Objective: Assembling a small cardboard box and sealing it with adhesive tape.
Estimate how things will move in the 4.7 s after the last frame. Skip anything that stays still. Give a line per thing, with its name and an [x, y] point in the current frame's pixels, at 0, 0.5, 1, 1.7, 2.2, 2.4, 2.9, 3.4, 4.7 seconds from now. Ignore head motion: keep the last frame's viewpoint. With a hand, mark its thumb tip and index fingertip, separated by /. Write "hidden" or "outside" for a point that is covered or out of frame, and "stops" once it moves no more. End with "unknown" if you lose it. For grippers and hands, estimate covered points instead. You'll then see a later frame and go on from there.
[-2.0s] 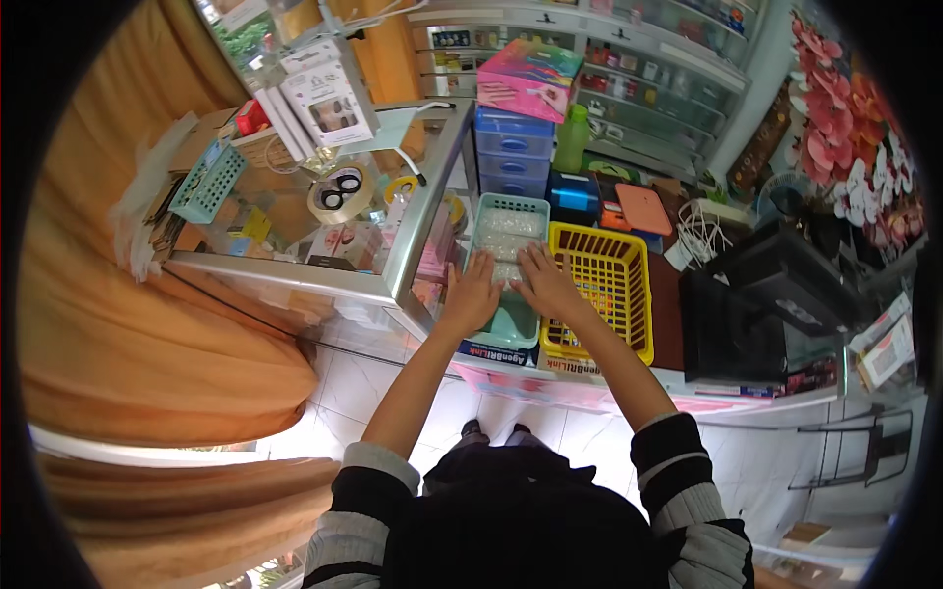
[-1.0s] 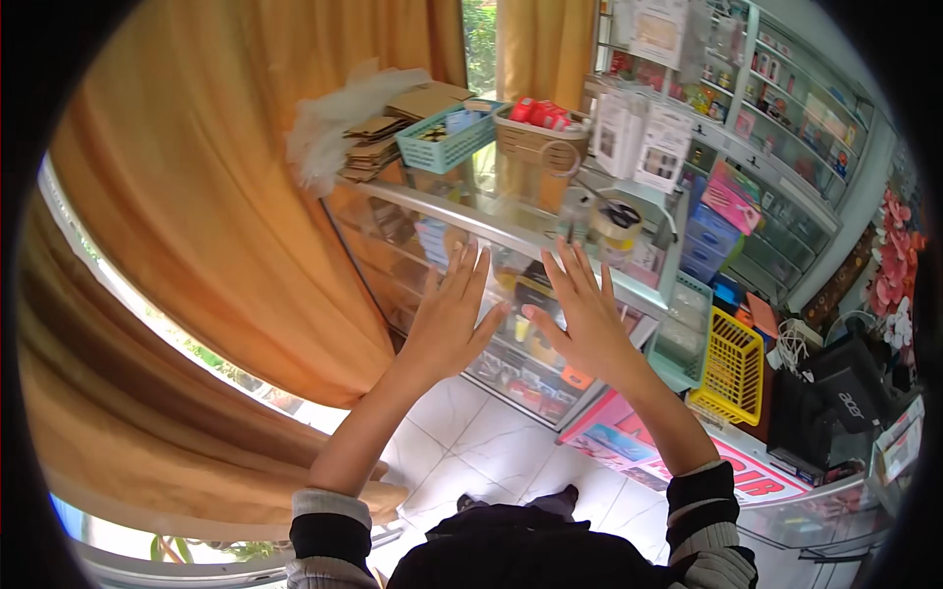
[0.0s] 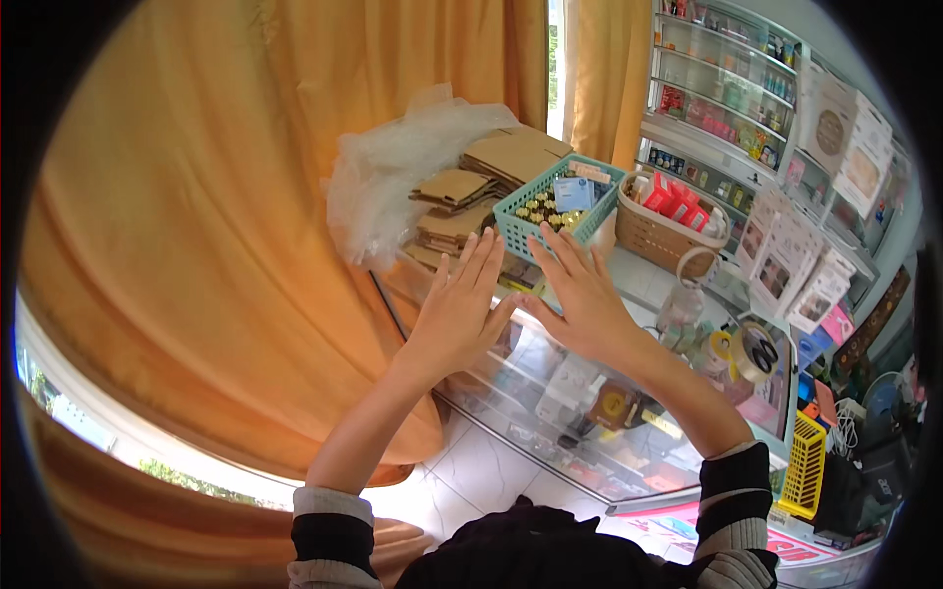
small brown cardboard box: [519, 153] [519, 153] [519, 153] [518, 145] [525, 124] [525, 109] [543, 120] [634, 218] [663, 265]
left hand: [516, 298]/[494, 240] [466, 203]/[456, 166] [462, 164]/[460, 148] [483, 136]/[488, 137] [485, 121]/[494, 120] [481, 115]/[489, 113] [523, 87]/[519, 103] [652, 153]/[618, 132] [628, 237]/[643, 191]
right hand: [526, 297]/[537, 240] [491, 217]/[500, 179] [489, 182]/[496, 163] [500, 174]/[520, 148] [503, 150]/[502, 121] [514, 138]/[514, 117] [546, 163]/[551, 141] [621, 275]/[635, 250] [686, 295]/[702, 303]

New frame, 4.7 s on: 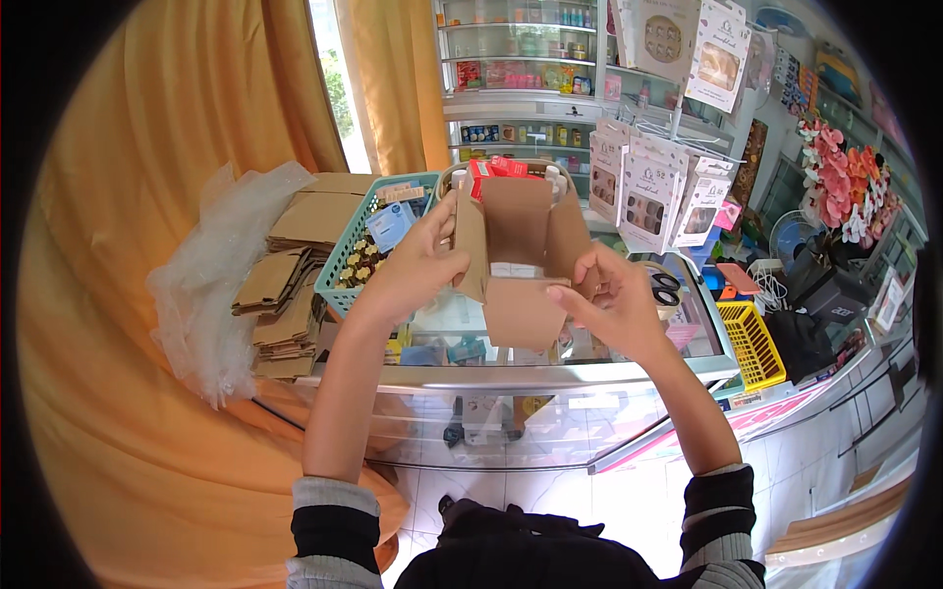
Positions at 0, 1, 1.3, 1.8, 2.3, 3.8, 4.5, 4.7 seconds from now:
left hand: [466, 257]/[464, 192] [460, 217]/[486, 189] [469, 210]/[484, 187] [503, 234]/[498, 194] [502, 238]/[504, 191] [502, 244]/[506, 209] [495, 242]/[507, 203] [493, 240]/[504, 203]
right hand: [558, 289]/[580, 287] [543, 271]/[547, 211] [536, 285]/[526, 239] [543, 265]/[536, 223] [553, 261]/[543, 224] [532, 277]/[525, 248] [543, 276]/[536, 247] [539, 277]/[532, 247]

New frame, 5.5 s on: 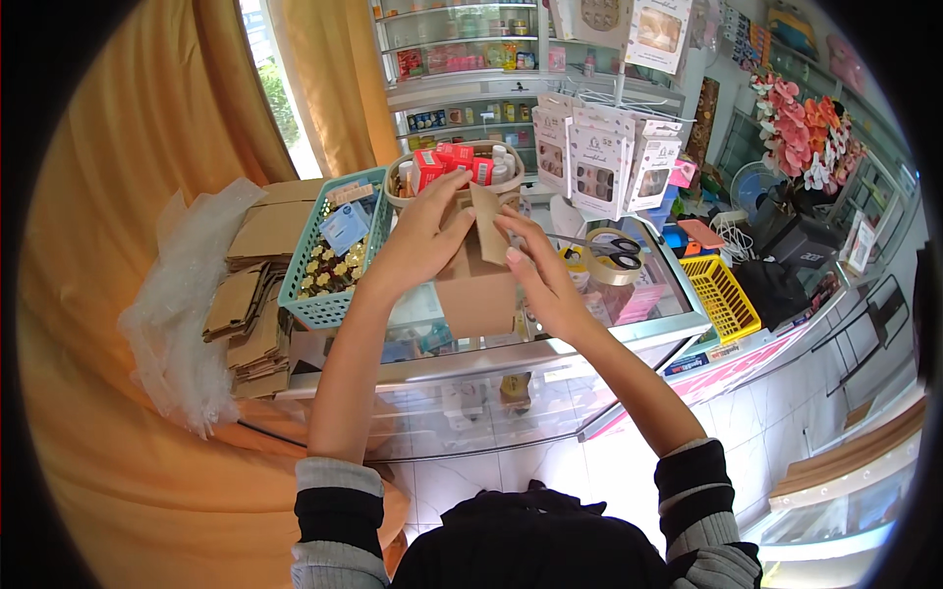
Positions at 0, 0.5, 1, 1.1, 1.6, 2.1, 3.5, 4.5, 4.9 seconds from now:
roll of clear adhesive tape: [611, 258] [611, 258] [608, 257] [607, 257] [599, 260] [591, 251] [592, 257] stops
black-handled scissors: [613, 249] [613, 249] [617, 251] [618, 254] [665, 293] [671, 278] stops
left hand: [472, 214]/[470, 177] [605, 265]/[614, 253] [595, 281]/[597, 264] [595, 286]/[597, 267] [592, 292]/[588, 274] [586, 291]/[589, 274] [591, 249]/[605, 246] [598, 259]/[609, 260] [585, 251]/[606, 251]
right hand: [510, 256]/[498, 226] [605, 265]/[604, 257] [606, 259]/[613, 246] [610, 264]/[621, 252] [650, 276]/[662, 282] [628, 250]/[637, 254] [602, 266]/[583, 262] [605, 276]/[588, 275] [600, 285]/[579, 274]

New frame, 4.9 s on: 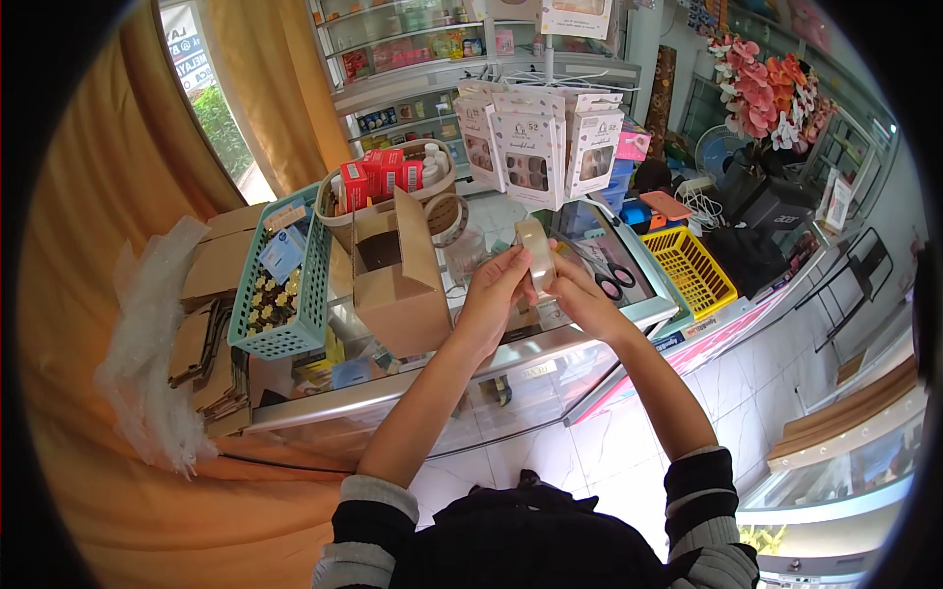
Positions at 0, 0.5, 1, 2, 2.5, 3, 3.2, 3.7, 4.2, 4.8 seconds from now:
roll of clear adhesive tape: [535, 255] [535, 257] [538, 260] [530, 256] [529, 251] [531, 256] [532, 257] [536, 251] [537, 255] [558, 272]
left hand: [524, 248]/[549, 244] [526, 252]/[548, 252] [536, 257]/[553, 265] [551, 282]/[553, 270] [548, 291]/[547, 281] [547, 288]/[546, 277] [545, 287]/[544, 281] [545, 283]/[535, 238] [547, 287]/[543, 254] [534, 260]/[540, 249]
right hand: [547, 282]/[524, 271] [547, 276]/[529, 259] [550, 270]/[531, 275] [566, 261]/[546, 282] [555, 261]/[530, 254] [550, 263]/[529, 255] [549, 261]/[530, 255] [550, 268]/[530, 251] [554, 266]/[534, 254] [593, 238]/[581, 265]

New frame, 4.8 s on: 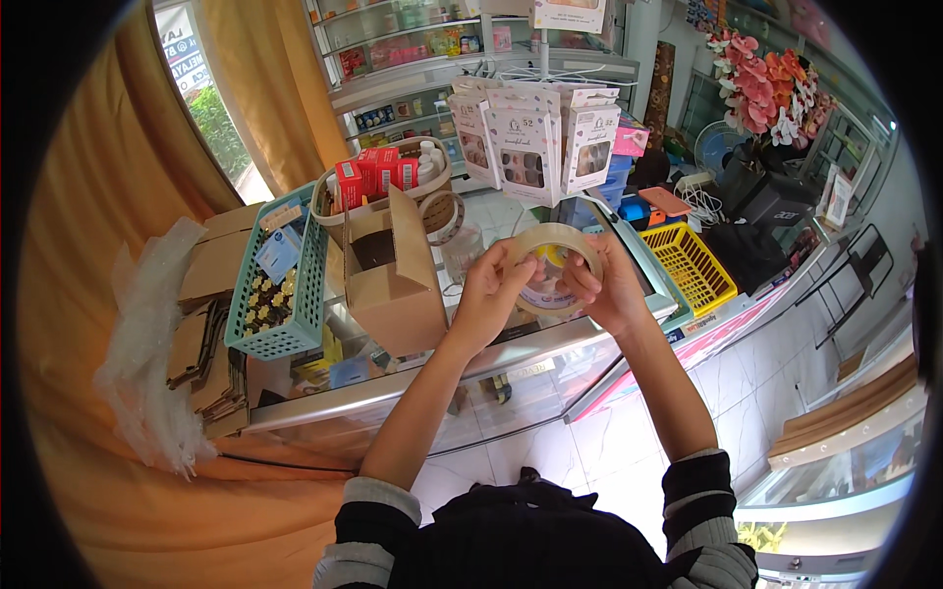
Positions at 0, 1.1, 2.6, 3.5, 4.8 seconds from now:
roll of clear adhesive tape: [554, 269] [554, 292] [522, 254] [519, 256] [497, 257]
left hand: [530, 258]/[536, 246] [516, 257]/[554, 274] [488, 238]/[518, 218] [508, 261]/[513, 220] [484, 245]/[493, 231]
right hand: [590, 235]/[578, 262] [575, 239]/[578, 273] [522, 291]/[529, 275] [519, 287]/[526, 282] [508, 264]/[495, 273]

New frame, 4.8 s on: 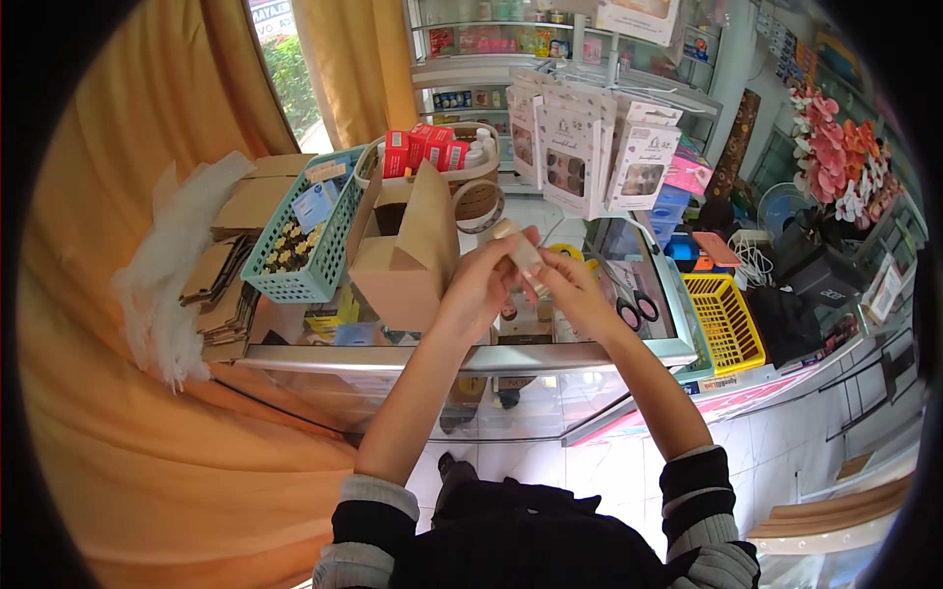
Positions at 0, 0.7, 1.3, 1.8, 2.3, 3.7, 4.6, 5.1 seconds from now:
left hand: [510, 241]/[525, 230] [520, 248]/[528, 258] [522, 252]/[526, 251] [512, 257]/[498, 226] [517, 244]/[536, 220] [545, 285]/[543, 257] [542, 275]/[539, 250] [527, 269]/[529, 229]
right hand: [530, 267]/[516, 273] [537, 276]/[517, 267] [541, 268]/[516, 250] [543, 259]/[523, 271] [542, 260]/[522, 251] [556, 260]/[529, 245] [545, 265]/[537, 240] [543, 265]/[536, 242]

